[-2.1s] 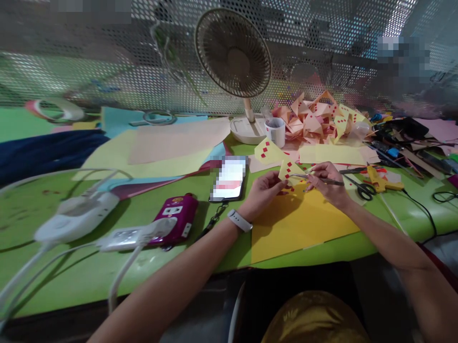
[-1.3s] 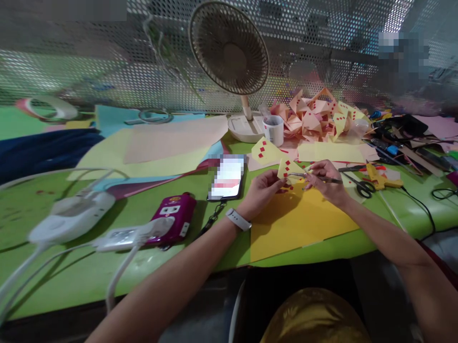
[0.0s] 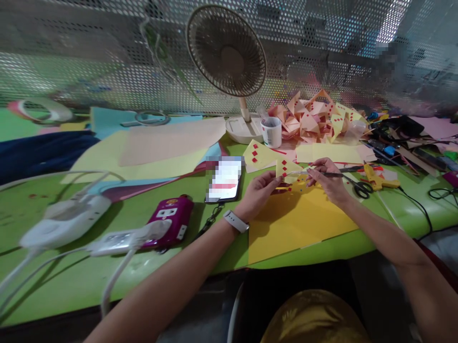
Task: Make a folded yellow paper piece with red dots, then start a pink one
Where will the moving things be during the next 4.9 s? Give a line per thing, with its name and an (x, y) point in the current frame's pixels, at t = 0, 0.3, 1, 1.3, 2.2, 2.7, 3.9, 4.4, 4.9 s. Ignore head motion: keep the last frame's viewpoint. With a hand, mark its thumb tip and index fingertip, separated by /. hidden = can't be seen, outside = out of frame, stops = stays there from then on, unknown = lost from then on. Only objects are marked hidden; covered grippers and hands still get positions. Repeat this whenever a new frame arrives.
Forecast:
yellow folded paper strip with red diamonds: (279, 165) (279, 165) (279, 165) (279, 164) (282, 172) (284, 172) (286, 178) (290, 174) (304, 189)
metal tweezers: (322, 174) (322, 174) (323, 174) (322, 175) (314, 174) (313, 172) (315, 186) (318, 182) (319, 182)
left hand: (285, 177)/(285, 179) (285, 177)/(285, 179) (287, 177)/(286, 179) (287, 177)/(285, 180) (293, 184)/(291, 187) (295, 186)/(294, 187) (301, 194)/(299, 194) (276, 166)/(270, 179) (294, 181)/(287, 195)
right hand: (308, 170)/(315, 166) (308, 169)/(315, 166) (308, 170)/(315, 167) (307, 171)/(315, 168) (297, 180)/(301, 175) (298, 179)/(301, 175) (295, 180)/(297, 183) (301, 176)/(304, 182) (297, 179)/(309, 187)

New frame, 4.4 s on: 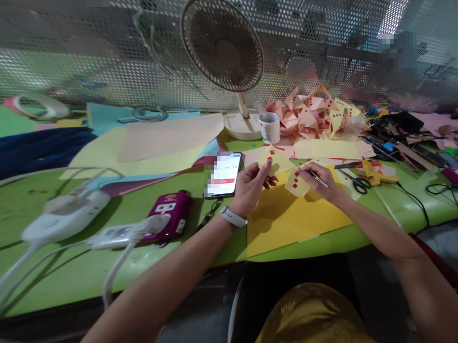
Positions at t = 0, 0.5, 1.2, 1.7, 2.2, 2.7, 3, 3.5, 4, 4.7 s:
yellow folded paper strip with red diamonds: (288, 170) (302, 184) (301, 184) (306, 178) (296, 188) (306, 178) (316, 172) (297, 184) (281, 156) (186, 112)
metal tweezers: (316, 177) (317, 178) (317, 178) (325, 172) (314, 183) (325, 173) (333, 176) (323, 181) (326, 173) (324, 183)
left hand: (274, 161)/(268, 175) (291, 176)/(284, 190) (288, 175)/(280, 183) (248, 148)/(251, 162) (296, 181)/(289, 194) (285, 173)/(286, 184) (262, 156)/(266, 175) (282, 172)/(276, 180) (250, 147)/(247, 159) (177, 130)/(181, 149)
right hand: (298, 171)/(302, 178) (294, 175)/(307, 182) (297, 172)/(308, 181) (304, 163)/(315, 174) (291, 178)/(299, 185) (304, 163)/(314, 174) (314, 155)/(317, 166) (299, 175)/(304, 183) (325, 173)/(320, 174) (329, 180)/(319, 180)

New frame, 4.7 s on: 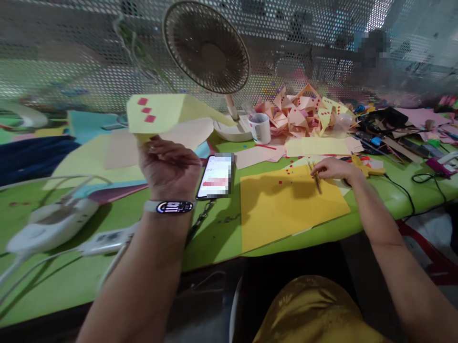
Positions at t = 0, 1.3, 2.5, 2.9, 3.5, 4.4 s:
yellow folded paper strip with red diamonds: (172, 114) (237, 136) (326, 66) (293, 82) stops
metal tweezers: (316, 178) (315, 177) (315, 177) (315, 177) (315, 177) (328, 169)
left hand: (163, 131)/(169, 151) (210, 134)/(213, 150) (260, 164)/(265, 170) (261, 163)/(265, 170) (271, 170)/(271, 175) (289, 206)/(277, 175)
right hand: (321, 175)/(311, 176) (326, 172)/(325, 163) (342, 76)/(342, 86) (314, 103)/(316, 105) (311, 168)/(312, 165) (330, 176)/(322, 164)

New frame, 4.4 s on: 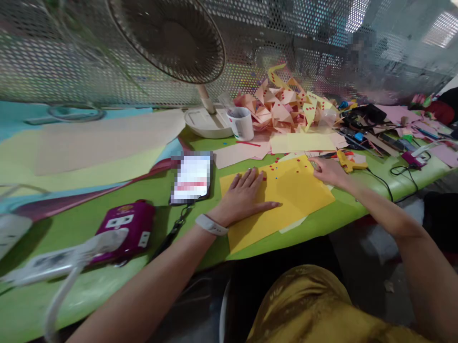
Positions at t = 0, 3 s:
left hand: (277, 204)/(263, 173) (283, 203)/(273, 176)
right hand: (316, 172)/(309, 160) outside

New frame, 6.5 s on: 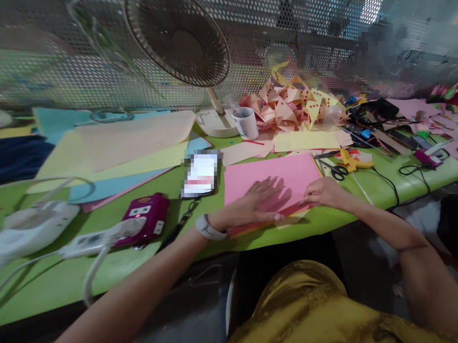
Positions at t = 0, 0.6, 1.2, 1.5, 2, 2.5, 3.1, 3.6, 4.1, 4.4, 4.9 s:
right hand: (299, 200)/(308, 202) (308, 174)/(308, 169) (293, 174)/(300, 175) (292, 166)/(293, 157) (289, 202)/(285, 176) (284, 216)/(276, 189) (284, 218)/(276, 190) (284, 218)/(276, 193) (283, 216)/(275, 193) (282, 214)/(275, 192) (280, 212)/(274, 192)

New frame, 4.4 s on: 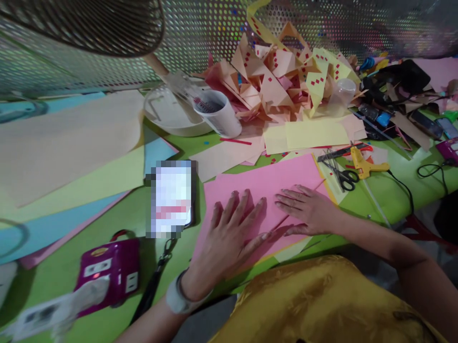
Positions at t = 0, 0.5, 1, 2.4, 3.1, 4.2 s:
large pink paper: (259, 204) (259, 205) (259, 206) (259, 203) (263, 206) (272, 206)
left hand: (265, 233)/(265, 200) (264, 233)/(264, 200) (275, 255)/(279, 212) (307, 239)/(302, 196) (256, 293)/(262, 240) (257, 211)/(275, 192)
right hand: (284, 235)/(274, 206) (281, 234)/(273, 205) (284, 235)/(274, 206) (304, 214)/(302, 177) (304, 209)/(301, 176) (323, 173)/(311, 161)

